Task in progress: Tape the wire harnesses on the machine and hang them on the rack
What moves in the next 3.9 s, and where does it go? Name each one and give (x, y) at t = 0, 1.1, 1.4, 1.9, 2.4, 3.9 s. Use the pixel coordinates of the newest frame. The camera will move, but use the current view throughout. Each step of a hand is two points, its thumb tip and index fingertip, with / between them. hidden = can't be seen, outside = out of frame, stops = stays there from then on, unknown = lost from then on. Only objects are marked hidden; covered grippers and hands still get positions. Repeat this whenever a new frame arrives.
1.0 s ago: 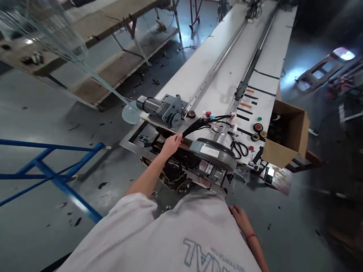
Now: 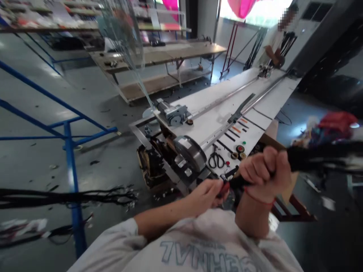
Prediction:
black wire harness with connectors: (286, 161) (229, 161) (219, 145) (219, 143) (235, 146) (236, 157)
left hand: (226, 181)/(224, 205) (178, 182)/(176, 193) (164, 170)/(174, 180) (161, 170)/(174, 167) (146, 181)/(167, 185) (174, 183)/(185, 188)
right hand: (290, 152)/(275, 173) (194, 173)/(192, 163) (170, 137)/(171, 142) (173, 139)/(173, 144) (180, 144)/(186, 136) (198, 147)/(202, 155)

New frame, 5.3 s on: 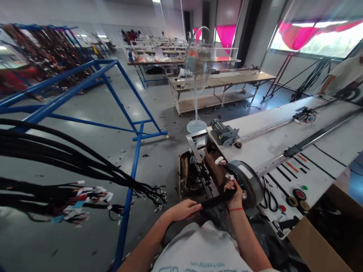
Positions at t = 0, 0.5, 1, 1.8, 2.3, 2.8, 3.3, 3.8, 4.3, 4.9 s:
black wire harness with connectors: (222, 197) (229, 185) (242, 171) (252, 166) stops
black tape roll: hidden hidden hidden hidden hidden (340, 218) (285, 168) (237, 172) (244, 179) (247, 181)
left hand: (203, 206)/(196, 218) (217, 189)/(212, 194) (224, 177)/(221, 179) (243, 172)/(241, 167) unknown

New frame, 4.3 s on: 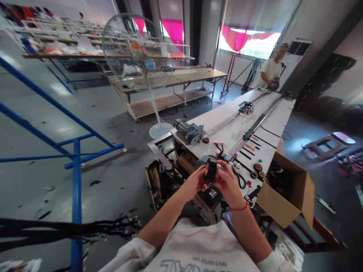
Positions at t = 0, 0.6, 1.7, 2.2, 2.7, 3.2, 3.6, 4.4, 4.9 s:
black tape roll: (211, 171) (214, 172) (210, 170) (206, 175) (208, 184) (208, 200) (212, 203) (203, 195) (208, 195)
left hand: (209, 169)/(210, 169) (217, 169)/(217, 166) (201, 168)/(211, 159) (205, 169)/(210, 164) (213, 184)/(218, 179) (201, 189)/(204, 196) (211, 196)/(211, 199) (202, 184)/(207, 193) (206, 181)/(207, 194)
right hand: (218, 170)/(217, 164) (215, 184)/(218, 171) (215, 172)/(212, 169) (212, 174)/(212, 171) (217, 183)/(223, 187) (213, 199)/(216, 209) (216, 194)/(216, 204) (204, 185)/(202, 184) (215, 200)/(211, 201)

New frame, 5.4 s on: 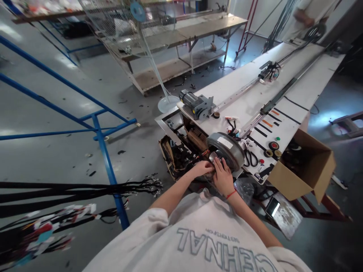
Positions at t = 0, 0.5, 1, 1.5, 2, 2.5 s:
black wire harness with connectors: (233, 131) (233, 131) (233, 131) (233, 131) (233, 131) (224, 133)
black tape roll: (212, 172) (222, 170) (214, 171) (214, 169) (217, 166) hidden
left hand: (215, 168)/(212, 169) (220, 165)/(214, 166) (218, 163)/(211, 164) (217, 161)/(211, 163) (207, 149)/(204, 152) (205, 155)/(202, 164)
right hand: (217, 173)/(213, 161) (225, 178)/(220, 170) (219, 175)/(217, 173) (219, 170)/(219, 169) (216, 160)/(218, 166) (210, 177)/(209, 179)

